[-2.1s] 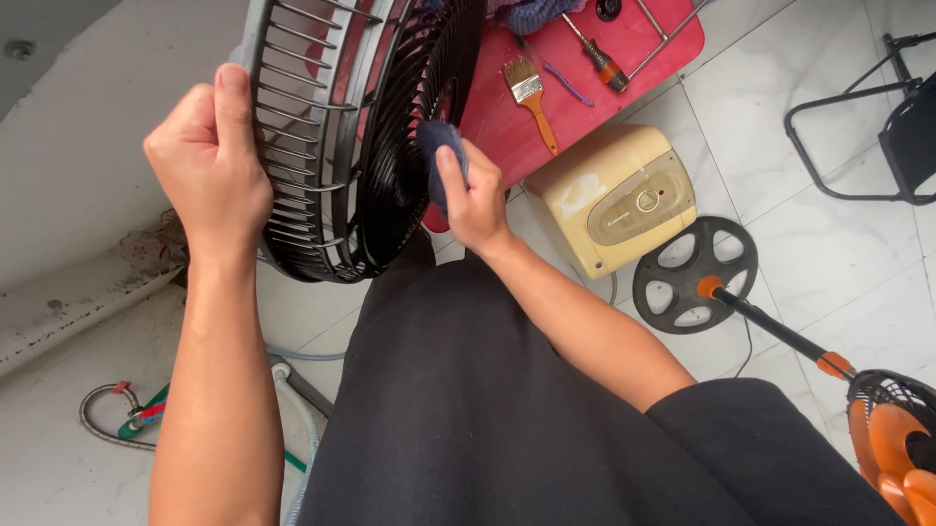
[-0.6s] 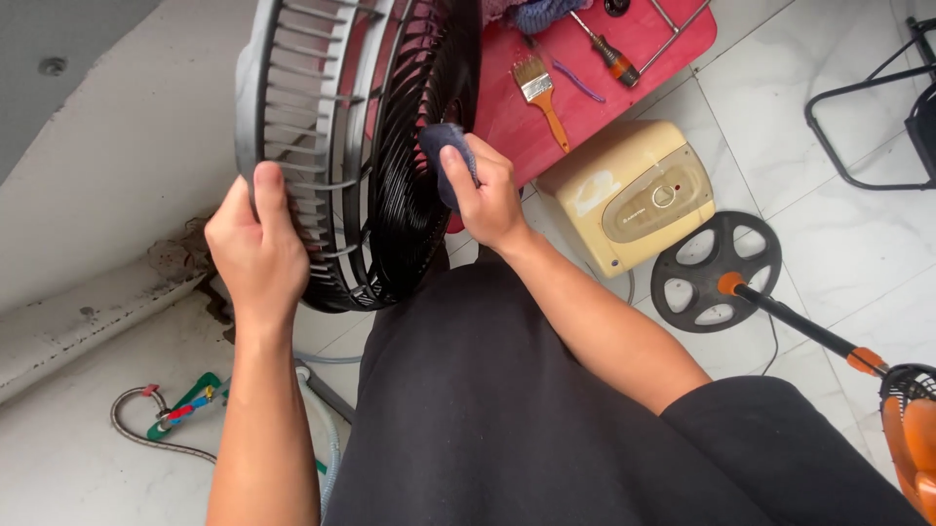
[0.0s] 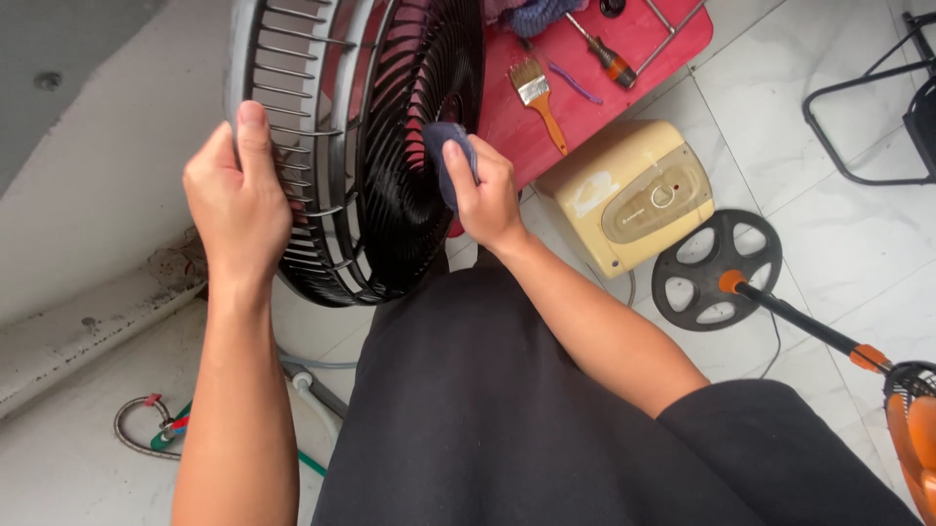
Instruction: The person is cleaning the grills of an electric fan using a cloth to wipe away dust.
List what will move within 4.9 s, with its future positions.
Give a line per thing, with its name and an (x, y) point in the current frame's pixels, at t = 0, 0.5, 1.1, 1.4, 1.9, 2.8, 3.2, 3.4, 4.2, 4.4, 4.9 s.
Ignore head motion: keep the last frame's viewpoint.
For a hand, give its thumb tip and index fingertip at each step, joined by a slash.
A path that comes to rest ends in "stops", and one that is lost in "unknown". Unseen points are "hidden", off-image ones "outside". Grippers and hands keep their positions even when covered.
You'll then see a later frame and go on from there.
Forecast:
black round fan grill: (363, 129) (357, 122) (346, 146) (356, 138) (395, 136) (396, 117) (396, 112) (399, 115) (389, 127) (389, 114) (394, 130)
dark blue wiping cloth: (446, 155) (441, 173) (435, 188) (436, 176) (468, 177) (457, 165) (467, 160) (461, 172) (466, 156) (462, 140) (464, 161)
left hand: (243, 106)/(264, 177) (256, 91)/(260, 164) (261, 83)/(236, 154) (265, 85)/(249, 161) (289, 80)/(272, 167) (321, 189)/(313, 167) (303, 178)/(313, 170) (311, 175)/(323, 168) (274, 139)/(295, 138) (283, 127)/(271, 108) (303, 195)/(335, 248)
right hand: (449, 132)/(452, 182) (455, 135)/(454, 183) (453, 144)/(469, 190) (448, 165)/(460, 204) (480, 132)/(503, 177) (463, 158)/(477, 197) (473, 141)/(479, 189) (460, 165)/(471, 206) (462, 152)/(480, 187) (464, 133)/(473, 178) (468, 151)/(481, 193)

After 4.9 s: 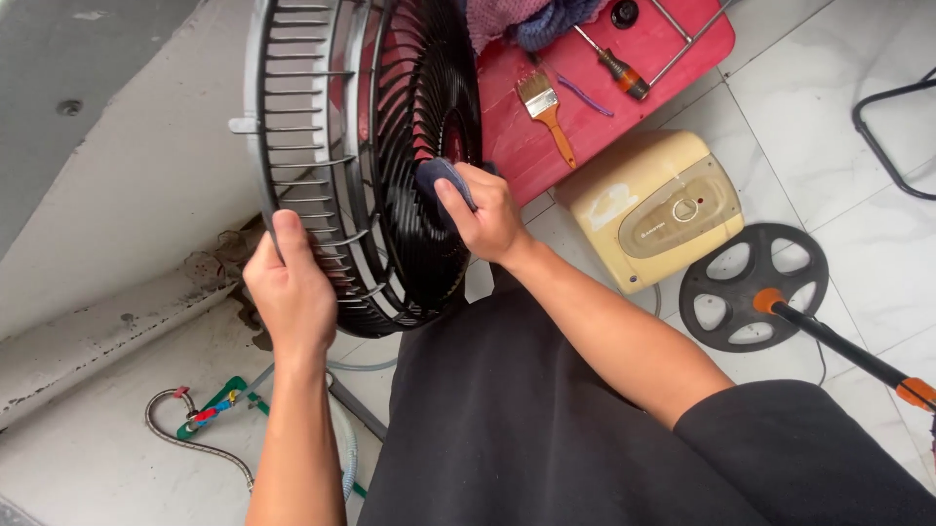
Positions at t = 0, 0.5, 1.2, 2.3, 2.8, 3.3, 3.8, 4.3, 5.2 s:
black round fan grill: (369, 153) (366, 154) (359, 154) (353, 150) (352, 162) (335, 168) (338, 194) (343, 231) (354, 226)
dark blue wiping cloth: (440, 183) (440, 184) (441, 173) (443, 200) (447, 195) (441, 207) (437, 191) (443, 191) (432, 219)
left hand: (277, 217)/(309, 267) (272, 185)/(306, 242) (255, 170)/(296, 222) (246, 152)/(293, 205) (252, 159)/(282, 184) (239, 263)/(215, 236) (243, 216)/(232, 180) (242, 212)/(264, 216) (233, 209)/(236, 175)
right hand: (442, 173)/(459, 214) (440, 182)/(459, 220) (436, 168)/(452, 209) (437, 208)/(457, 235) (444, 191)/(464, 226) (433, 196)/(444, 231) (439, 190)/(435, 198) (437, 207)/(444, 215) (430, 221)/(445, 232)

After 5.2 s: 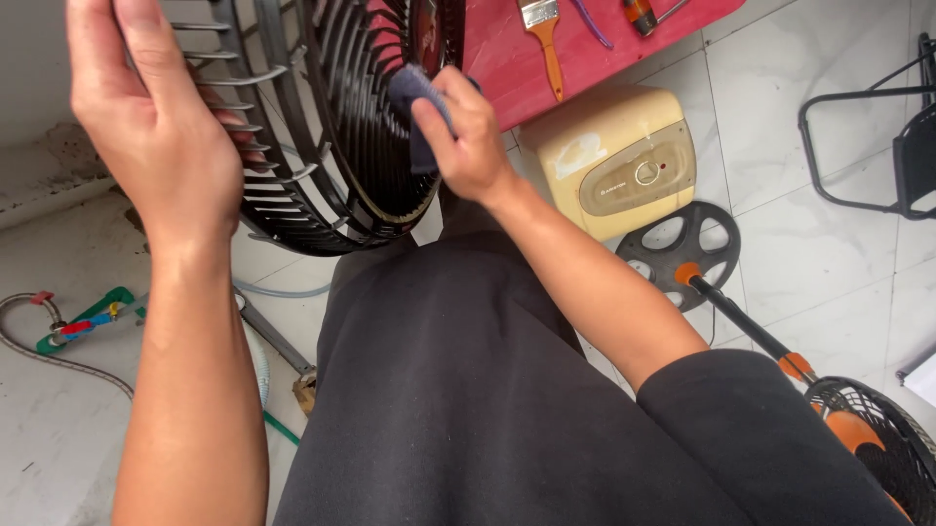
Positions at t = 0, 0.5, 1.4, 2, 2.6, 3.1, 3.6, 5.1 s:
black round fan grill: (319, 85) (312, 65) (302, 54) (305, 52) (303, 66) (313, 59) (297, 46) (299, 51)
dark blue wiping cloth: (418, 108) (424, 91) (437, 107) (433, 93) (439, 96) (422, 104) (434, 85) (441, 122)
left hand: outside outside outside outside outside outside (133, 11)/(213, 42) outside/(211, 18)
right hand: (417, 109)/(430, 130) (430, 88)/(429, 115) (444, 106)/(451, 142) (443, 87)/(442, 111) (447, 94)/(464, 132) (428, 102)/(454, 131) (444, 71)/(460, 117) (427, 148)/(441, 173)

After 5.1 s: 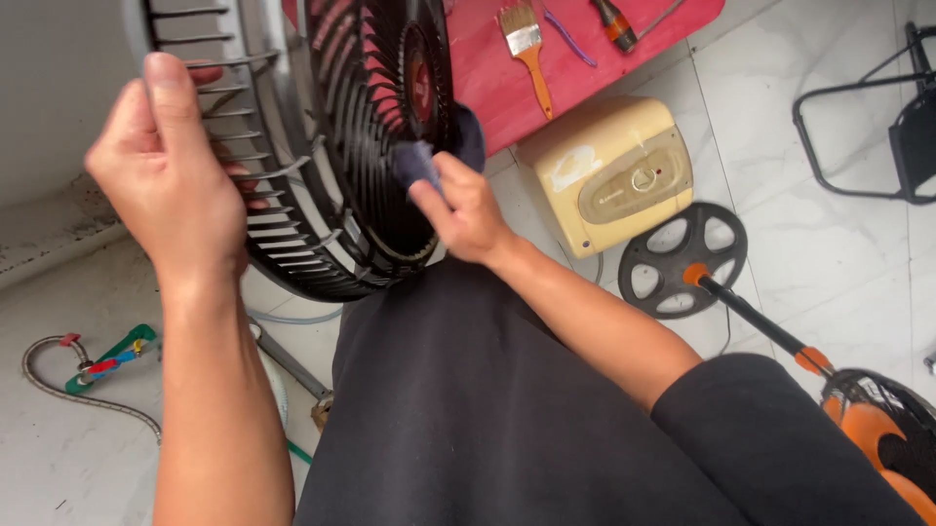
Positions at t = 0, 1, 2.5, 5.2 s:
black round fan grill: (300, 117) (307, 65) (292, 70) hidden
dark blue wiping cloth: (433, 161) (458, 134) (463, 84) (476, 76)
left hand: (157, 68)/(224, 97) (130, 132)/(172, 148) (110, 176)/(155, 186) unknown
right hand: (421, 186)/(436, 206) (421, 153)/(413, 163) (438, 87)/(429, 123) (492, 51)/(461, 65)

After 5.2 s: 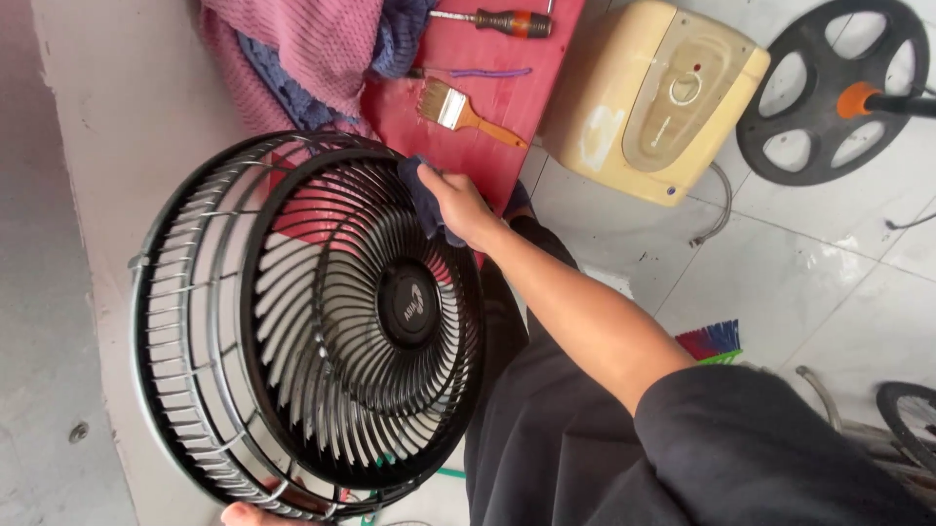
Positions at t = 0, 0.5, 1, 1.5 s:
dark blue wiping cloth: (424, 196) (438, 220) (460, 232) (464, 230)
right hand: (419, 172)/(408, 195) (422, 184)/(415, 203) (444, 201)/(432, 223) (448, 197)/(437, 222)

